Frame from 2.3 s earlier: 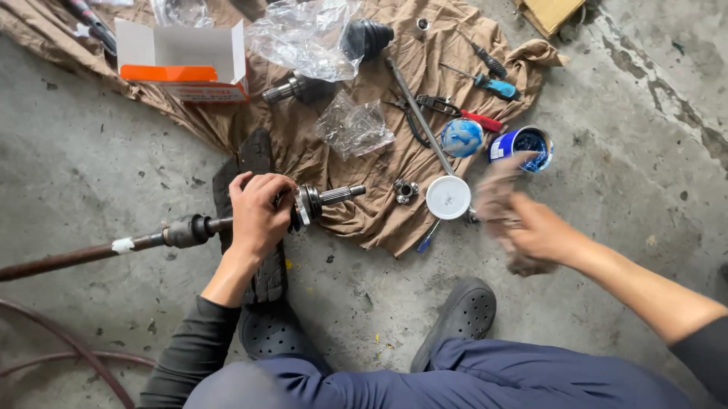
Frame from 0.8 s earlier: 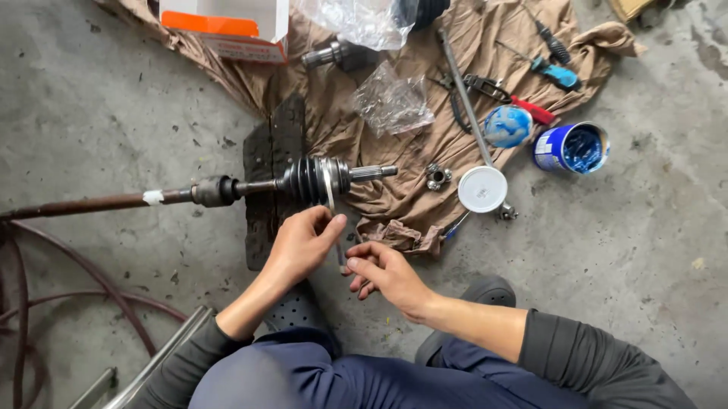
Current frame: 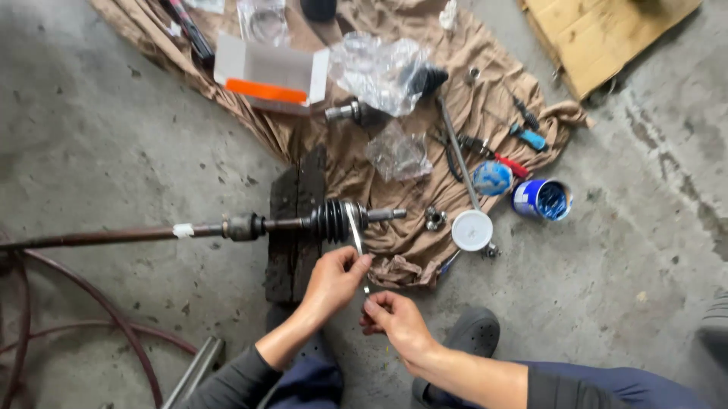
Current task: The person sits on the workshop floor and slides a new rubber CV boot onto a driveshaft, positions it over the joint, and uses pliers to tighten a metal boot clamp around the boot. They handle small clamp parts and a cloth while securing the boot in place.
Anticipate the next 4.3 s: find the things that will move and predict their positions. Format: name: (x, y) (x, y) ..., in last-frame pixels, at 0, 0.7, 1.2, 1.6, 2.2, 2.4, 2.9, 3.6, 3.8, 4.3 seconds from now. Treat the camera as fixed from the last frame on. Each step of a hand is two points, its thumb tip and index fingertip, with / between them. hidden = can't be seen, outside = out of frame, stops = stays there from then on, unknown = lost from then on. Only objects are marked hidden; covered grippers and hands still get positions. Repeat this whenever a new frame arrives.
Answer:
small crumpled beige rag: (400, 272) (400, 272) (400, 272) (400, 272) (400, 272) (400, 272) (400, 272) (386, 271) (392, 290) (387, 298)
metal boot clamp band: (356, 235) (354, 262) (354, 244) (359, 254) (350, 259) (350, 264) (340, 258) (339, 259) (339, 248) (339, 248)
left hand: (368, 256)/(359, 271) (370, 270)/(371, 288) (372, 276)/(365, 288) (379, 289)/(372, 304) (362, 325)/(352, 334) (359, 327)/(354, 343) (350, 328)/(349, 337) (360, 338)/(352, 334) (380, 366)/(369, 359) (398, 302)/(392, 269)
right hand: (367, 302)/(364, 309) (373, 309)/(371, 315) (378, 305)/(375, 303) (388, 311)/(382, 309) (369, 310)/(363, 312) (355, 308)/(357, 307) (344, 307)/(345, 308) (390, 298)/(392, 267) (413, 290)/(410, 284) (455, 327)/(418, 293)

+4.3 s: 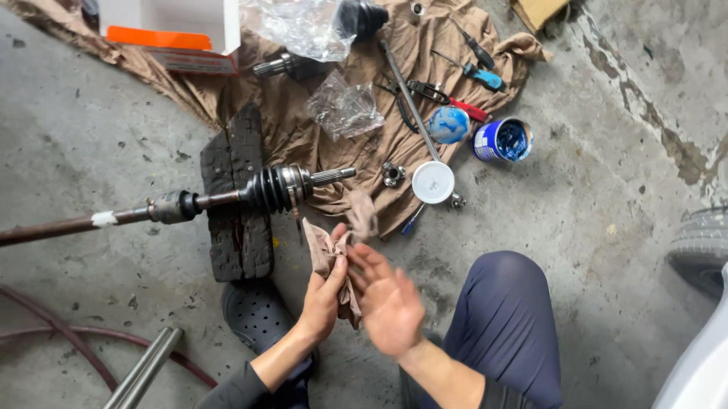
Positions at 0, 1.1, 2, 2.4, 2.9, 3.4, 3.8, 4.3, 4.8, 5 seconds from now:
small crumpled beige rag: (339, 259) (375, 278) (369, 288) stops
red-handled banding tool: (449, 101) (442, 100) (439, 107) (332, 257) (277, 262) (242, 271) (239, 280) (251, 283) (240, 278) (233, 279)
small dark blue screwdriver: (413, 219) (413, 219) (413, 219) (413, 219) (413, 219) (398, 229) (407, 269) (384, 216) (363, 222) (353, 235)
left hand: (341, 258)/(337, 228) (385, 337)/(377, 292) (376, 268)/(371, 237) (348, 227)/(360, 218) (320, 236)/(326, 225) (313, 250)/(318, 226) (306, 245)/(310, 221) (319, 261)/(325, 235) (324, 265)/(332, 239) (325, 268)/(336, 244)
right hand: (396, 273)/(360, 247) (451, 112)/(452, 90) (442, 130)/(435, 105) (367, 251)/(347, 230) (381, 218)/(390, 214) (388, 241)/(403, 237) (404, 259)/(406, 268) (411, 205)/(379, 195) (382, 220)/(357, 204) (370, 230)/(353, 218)

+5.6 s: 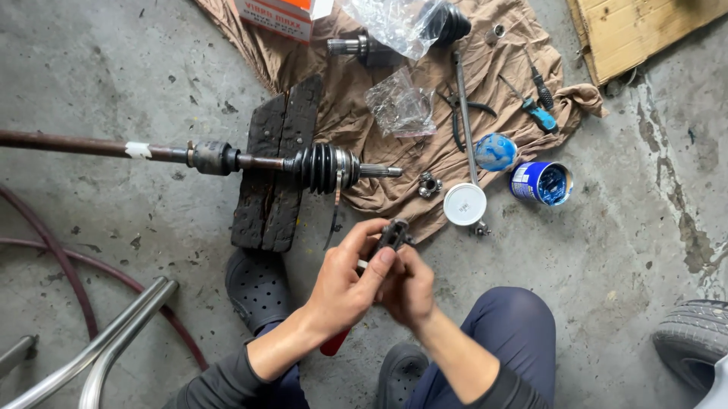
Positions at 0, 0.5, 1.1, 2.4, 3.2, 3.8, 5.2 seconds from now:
red-handled banding tool: (371, 273) (379, 264) (383, 271) (367, 247) (382, 268) (369, 261) (356, 240)
small dark blue screwdriver: hidden hidden hidden (420, 251) (420, 251) (420, 245) (434, 199)
left hand: (393, 255)/(396, 228) (388, 252)/(384, 226) (391, 273)/(385, 243) (346, 231)/(364, 211) (376, 271)/(387, 248) (363, 273)/(374, 248) (362, 240)/(360, 226)
right hand: (397, 252)/(375, 250) (393, 284)/(385, 263) (392, 290)/(392, 270) (375, 270)/(371, 246) (383, 265)/(369, 249) (430, 237)/(433, 228) (455, 202)/(466, 166)

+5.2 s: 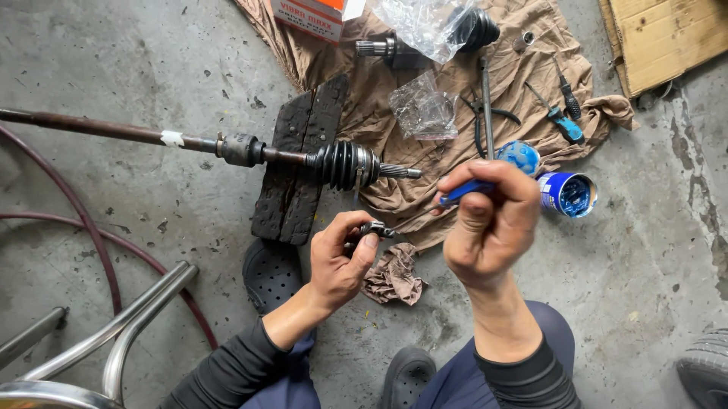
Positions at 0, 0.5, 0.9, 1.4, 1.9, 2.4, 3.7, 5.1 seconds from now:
red-handled banding tool: (369, 235) (374, 242) (378, 238) (358, 289) (332, 306) (343, 299) (368, 325) (365, 315)
small dark blue screwdriver: (449, 200) (438, 190) (490, 191) (430, 230) stops
metal boot clamp band: (358, 185) (358, 185) (358, 185) (358, 185) (358, 185) (358, 185) (351, 200) (351, 199)
left hand: (374, 235)/(373, 222) (381, 243)/(379, 228) (386, 235)/(386, 225) (363, 242)/(367, 243) (323, 260)/(336, 259) (334, 264)/(333, 259) (357, 256)/(360, 248) (356, 250)/(355, 246)
right hand: (471, 205)/(485, 170) (449, 167)/(454, 142) (499, 164)/(499, 149) (400, 253)/(396, 245) (363, 260)/(354, 256) (334, 308)/(346, 278) (369, 313)/(352, 330) (363, 304)/(349, 318)

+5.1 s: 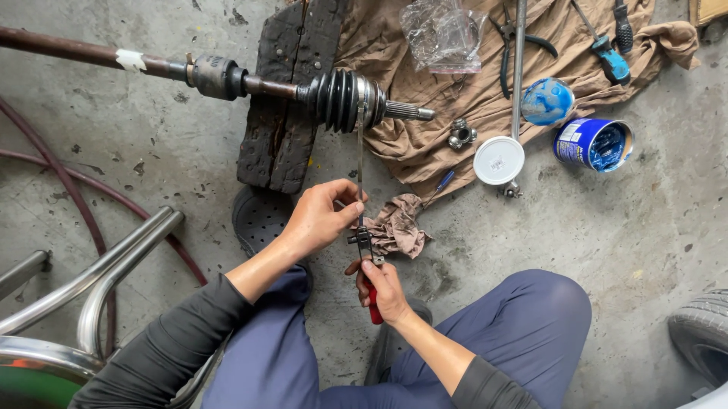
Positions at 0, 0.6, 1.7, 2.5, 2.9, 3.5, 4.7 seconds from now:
red-handled banding tool: (369, 273) (367, 269) (370, 268) (379, 267) (386, 274) (387, 237) (388, 241)
black-handled cutting pliers: (512, 42) (512, 42) (512, 42) (512, 42) (512, 42) (512, 42) (541, 38)
metal boot clamp band: (361, 151) (356, 144) (358, 144) (360, 137) (360, 132) (365, 130) (381, 139)
left hand: (362, 206)/(361, 200) (359, 201)/(360, 196) (361, 195)/(363, 193) (372, 191)/(369, 187) (369, 184)/(367, 179) (370, 199)/(368, 194) (388, 207)/(382, 207)
right hand: (367, 262)/(351, 274) (364, 257)/(348, 271) (365, 261)/(352, 271) (370, 259)/(362, 269) (372, 267)/(376, 281) (392, 244)/(402, 236) (519, 69)/(534, 67)

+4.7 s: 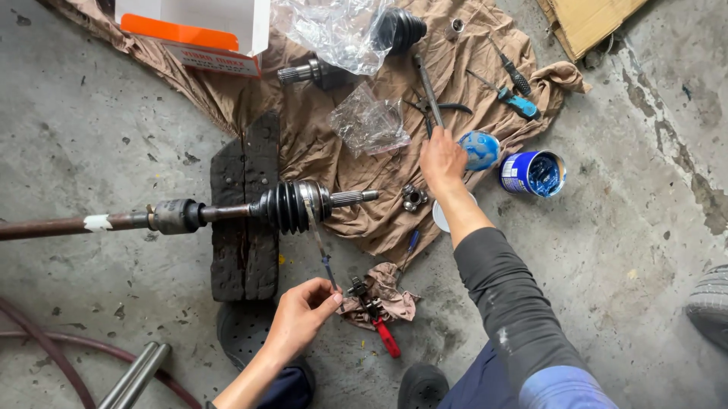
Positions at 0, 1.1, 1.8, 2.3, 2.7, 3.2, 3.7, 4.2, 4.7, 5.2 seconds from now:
black-handled cutting pliers: (432, 114) (469, 116) (371, 328) (338, 326) (336, 329) (335, 330) (336, 329) stops
metal boot clamp band: (317, 236) (307, 239) (307, 233) (303, 232) (303, 233) stops
left hand: (340, 297)/(337, 298) (335, 297)/(334, 298) (324, 296)/(333, 296) stops
right hand: (424, 141)/(436, 136) (474, 133)/(462, 148) (389, 367)/(388, 379) (354, 374)/(354, 373) (353, 376)/(344, 371) (346, 372)/(337, 365) (335, 355)/(337, 357) (335, 353)/(340, 348) (337, 342)/(341, 352) (332, 346)/(333, 339)

